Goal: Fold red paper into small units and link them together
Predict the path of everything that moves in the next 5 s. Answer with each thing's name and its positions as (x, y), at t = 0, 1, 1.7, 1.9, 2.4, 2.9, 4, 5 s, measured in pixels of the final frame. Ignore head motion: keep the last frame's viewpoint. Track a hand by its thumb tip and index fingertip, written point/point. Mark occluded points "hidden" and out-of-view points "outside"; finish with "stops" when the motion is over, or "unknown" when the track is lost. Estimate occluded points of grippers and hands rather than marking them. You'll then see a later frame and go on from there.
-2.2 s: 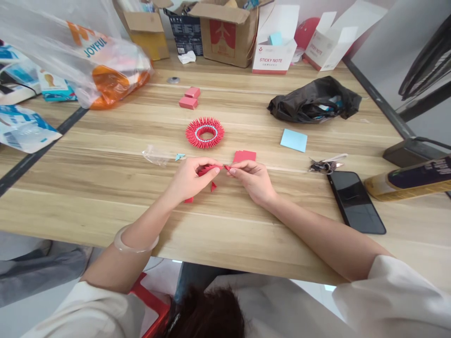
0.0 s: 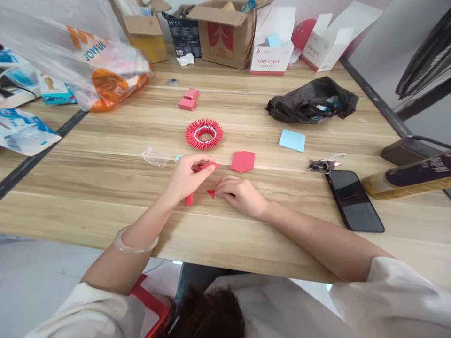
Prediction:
small folded red paper unit: (211, 193) (226, 171) (227, 171) (228, 172) (226, 170) (226, 171) (226, 173) (225, 174)
left hand: (218, 167)/(218, 164) (221, 175)/(222, 176) (217, 171)/(217, 168) (218, 172)/(214, 170) (220, 172)/(215, 171) (222, 174)/(220, 170) (223, 175)/(222, 174) (223, 176)/(222, 176)
right hand: (218, 194)/(212, 202) (222, 186)/(222, 182) (227, 180)/(230, 176) (226, 178)/(230, 173) (228, 175)/(228, 171) (228, 176)/(233, 173) stops

